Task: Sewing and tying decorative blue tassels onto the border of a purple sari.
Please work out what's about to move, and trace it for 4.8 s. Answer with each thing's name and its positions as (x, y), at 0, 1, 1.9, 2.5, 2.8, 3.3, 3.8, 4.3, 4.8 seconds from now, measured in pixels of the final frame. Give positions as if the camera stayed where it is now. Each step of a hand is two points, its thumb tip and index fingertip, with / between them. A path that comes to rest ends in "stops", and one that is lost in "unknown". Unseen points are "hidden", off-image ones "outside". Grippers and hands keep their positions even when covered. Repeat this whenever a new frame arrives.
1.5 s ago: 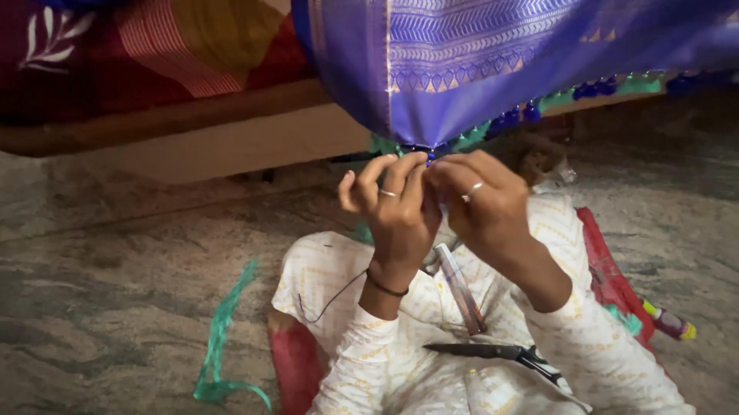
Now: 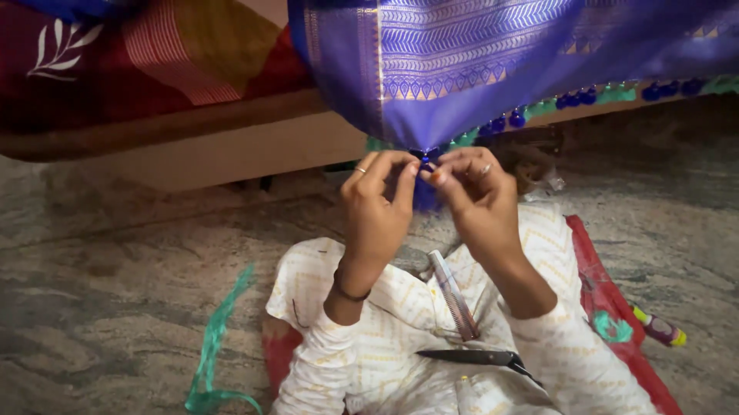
bundle of blue silk thread: (425, 194) (429, 196) (430, 195) (429, 188) (431, 192) (444, 193) (438, 194) (430, 187) (441, 194)
thin gold thread: hidden (432, 173) (427, 166) (424, 161) (434, 159) (452, 155) (446, 156) (440, 158) hidden
left hand: (414, 164)/(413, 161) (420, 166)/(421, 165) (422, 167)/(425, 162) (415, 164)/(415, 162) (423, 166)/(420, 168) (411, 154)/(434, 170) (434, 160)/(433, 149) (417, 164)/(415, 163) (417, 161)/(432, 185)
right hand: (441, 171)/(440, 168) (449, 173)/(447, 174) (438, 165)/(446, 151) (442, 166)/(441, 158) (440, 170)/(440, 168) (470, 148)/(470, 141) (462, 151)/(465, 148) stops

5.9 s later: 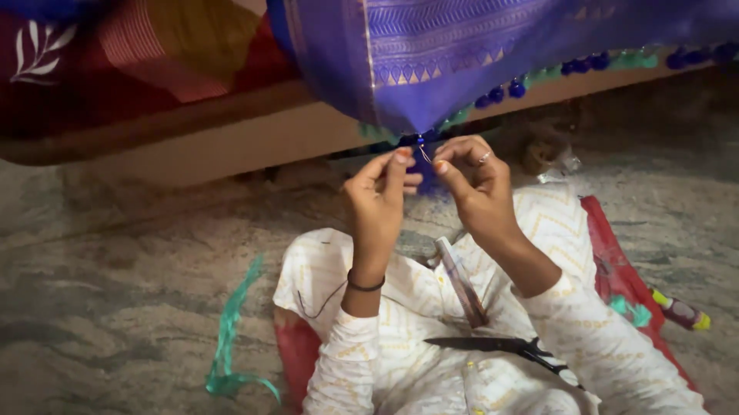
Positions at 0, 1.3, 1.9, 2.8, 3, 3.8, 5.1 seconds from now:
black-handled scissors: (508, 345) (523, 256) (498, 241) (544, 211) (552, 196) (526, 178) (520, 179)
bundle of blue silk thread: (424, 173) (428, 179) (423, 183) (412, 186) (415, 193) (408, 205) (410, 201)
purple sari with tasselled border: (473, 54) (469, 77) (470, 63) (479, 54) (476, 51) (472, 57) (476, 66)
thin gold thread: (425, 154) (408, 148) hidden hidden hidden hidden hidden
left hand: (407, 156)/(411, 150) (396, 159)/(403, 160) (397, 160)/(400, 165) (415, 150)/(424, 146) (413, 154)/(425, 152) (409, 165)/(423, 166) (409, 168)/(422, 173)
right hand: (437, 165)/(441, 164) (561, 314)/(571, 316) (529, 285)/(541, 294) (559, 256)/(586, 251) (567, 248)/(606, 229) (557, 237)/(578, 202) (546, 238)/(563, 195)

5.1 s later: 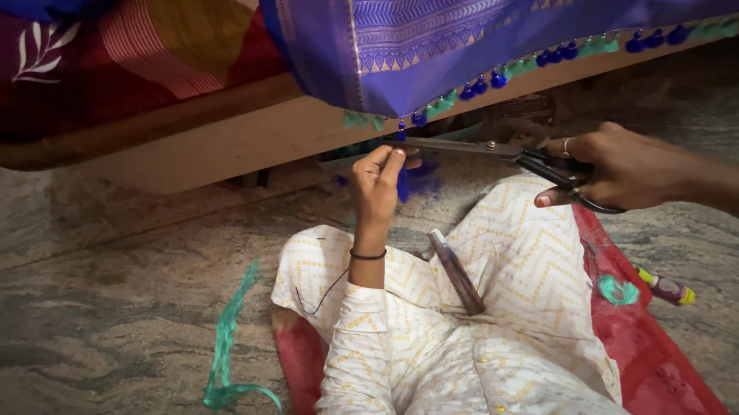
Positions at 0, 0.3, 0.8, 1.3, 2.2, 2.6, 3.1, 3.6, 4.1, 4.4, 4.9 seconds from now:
black-handled scissors: (508, 151) (507, 151) (547, 276) (499, 334) stops
bundle of blue silk thread: (403, 182) (403, 176) (397, 177) (422, 183) (487, 192) hidden hidden hidden hidden hidden hidden
purple sari with tasselled border: (462, 46) (461, 45) (456, 24) (456, 24) (456, 24) (453, 31) (440, 35) (435, 35) (432, 28) (449, 26) (474, 21)
left hand: (401, 150)/(414, 154) (400, 148)/(413, 151) (387, 151)/(396, 152) (401, 154)/(416, 153) (380, 122)/(380, 117) (391, 145)/(392, 144) (386, 149)/(388, 148) (386, 151)/(388, 146) (387, 146)/(377, 137) (400, 150)/(405, 127) (407, 134)/(423, 116)
right hand: (536, 210)/(550, 170) (536, 209)/(566, 183) (549, 303)/(558, 297) (447, 220)/(448, 191) (514, 193)/(499, 191) (420, 156)/(410, 145) (406, 145)/(396, 136) (401, 137)/(396, 134) (396, 134)/(393, 125) (406, 146)/(402, 135) (421, 101)/(418, 96)

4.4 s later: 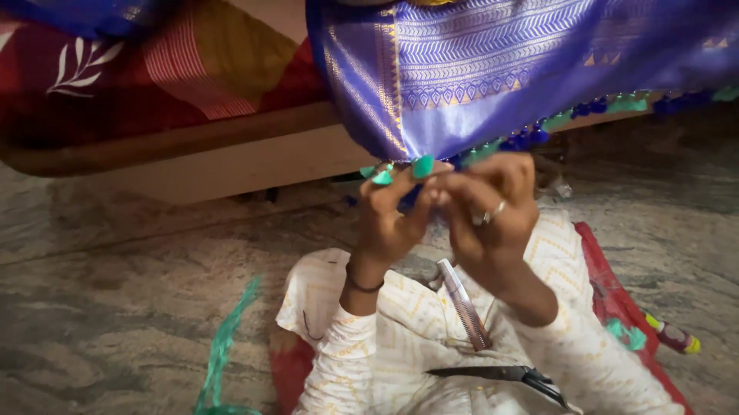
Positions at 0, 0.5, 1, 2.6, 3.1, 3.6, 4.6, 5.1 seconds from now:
brown comb: (464, 304) (464, 304) (464, 304) (464, 304) (464, 304) (464, 304) (464, 304) (462, 278)
bundle of blue silk thread: hidden hidden hidden (452, 97) (429, 214) (430, 181) (426, 185) (433, 186)
purple sari with tasselled border: (500, 69) (520, 63) (513, 60) (489, 86) (506, 77) (503, 72) (498, 82) (495, 90)
left hand: (433, 183)/(441, 161) (437, 165)/(454, 149) (437, 166)/(452, 153) (429, 167)/(447, 163) (424, 172)/(408, 171) (420, 176)/(402, 177) (429, 156)/(441, 163) (430, 155)/(442, 158)
right hand: (443, 181)/(442, 171) (459, 136)/(457, 132) (464, 127)/(461, 120) unknown

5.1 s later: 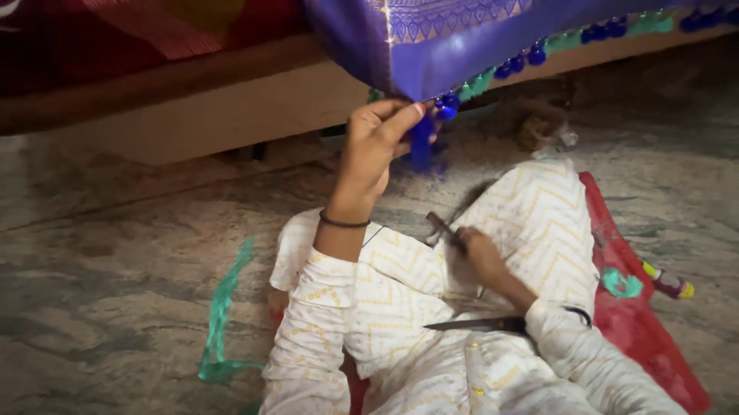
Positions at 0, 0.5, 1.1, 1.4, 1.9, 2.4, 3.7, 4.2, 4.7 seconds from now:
brown comb: (455, 242) (507, 119) (489, 145) (518, 143) (506, 246) (507, 267) stops
bundle of blue silk thread: (421, 141) (418, 144) (417, 134) (423, 139) (420, 138) (423, 139) (412, 152) (414, 157) (401, 137)
purple sari with tasselled border: (485, 31) (486, 35) (487, 23) (493, 30) (486, 15) outside outside outside outside
left hand: (418, 107)/(430, 110) (412, 109)/(426, 110) (414, 106)/(429, 110) (424, 112)/(432, 113) (420, 119)/(430, 116) (416, 131)/(409, 129) (410, 124)/(415, 121) (403, 122)/(410, 120) (399, 114)/(407, 113)
right hand: (457, 247)/(458, 238) (478, 118)/(458, 110) (494, 159)/(480, 143) (487, 133)/(463, 117) (479, 228)/(468, 217) (423, 124)/(412, 126) outside unknown

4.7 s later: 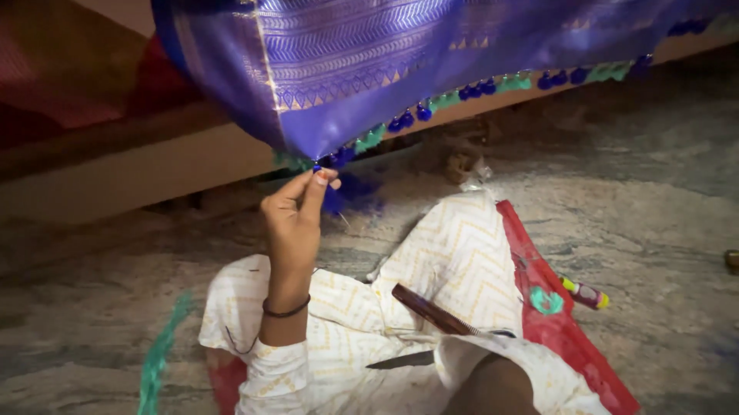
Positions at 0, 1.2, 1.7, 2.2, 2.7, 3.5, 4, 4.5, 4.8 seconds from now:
bundle of blue silk thread: (330, 197) (350, 195) (354, 201) (351, 202) (359, 201) (349, 196) (353, 195) (343, 200) (338, 206)
purple sari with tasselled border: (387, 67) (405, 81) (401, 76) (408, 66) (408, 75) (392, 82) (390, 80) (384, 70) (378, 71)
left hand: (325, 176)/(335, 172) (345, 176)/(360, 179) (350, 181)/(360, 182) (346, 182)/(341, 177) (350, 178)/(359, 174) (341, 175)/(351, 173) (339, 180)/(341, 176) (329, 181)/(337, 177) (327, 187)/(329, 185)

